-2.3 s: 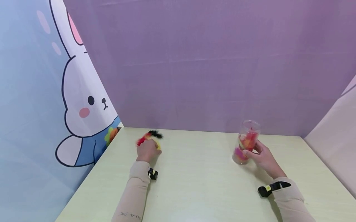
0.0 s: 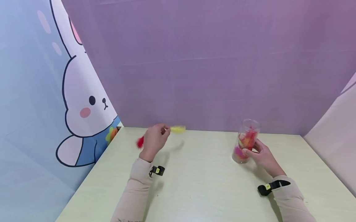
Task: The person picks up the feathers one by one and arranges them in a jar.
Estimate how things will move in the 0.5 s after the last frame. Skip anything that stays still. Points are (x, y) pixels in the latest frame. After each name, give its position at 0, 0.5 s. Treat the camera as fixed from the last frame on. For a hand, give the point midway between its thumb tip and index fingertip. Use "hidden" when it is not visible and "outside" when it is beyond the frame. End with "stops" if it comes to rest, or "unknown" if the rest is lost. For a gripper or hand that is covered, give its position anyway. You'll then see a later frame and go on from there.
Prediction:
yellow feather: (177, 129) (185, 130)
left hand: (169, 130) (176, 129)

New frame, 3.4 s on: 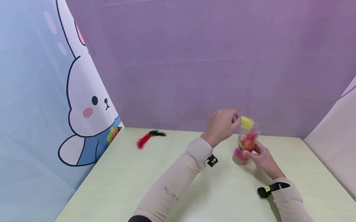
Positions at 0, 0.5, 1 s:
yellow feather: (246, 123) (248, 125) (249, 131)
left hand: (238, 119) (242, 121) (247, 124)

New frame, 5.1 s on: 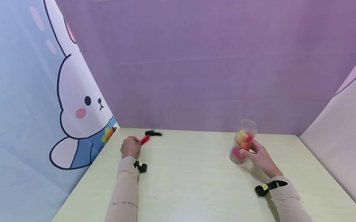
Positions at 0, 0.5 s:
red feather: (144, 141) (145, 131)

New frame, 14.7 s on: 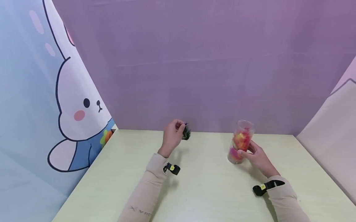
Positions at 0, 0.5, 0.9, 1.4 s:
black feather: (186, 132) (193, 133) (206, 130) (219, 128)
left hand: (184, 125) (194, 124) (208, 121) (221, 117)

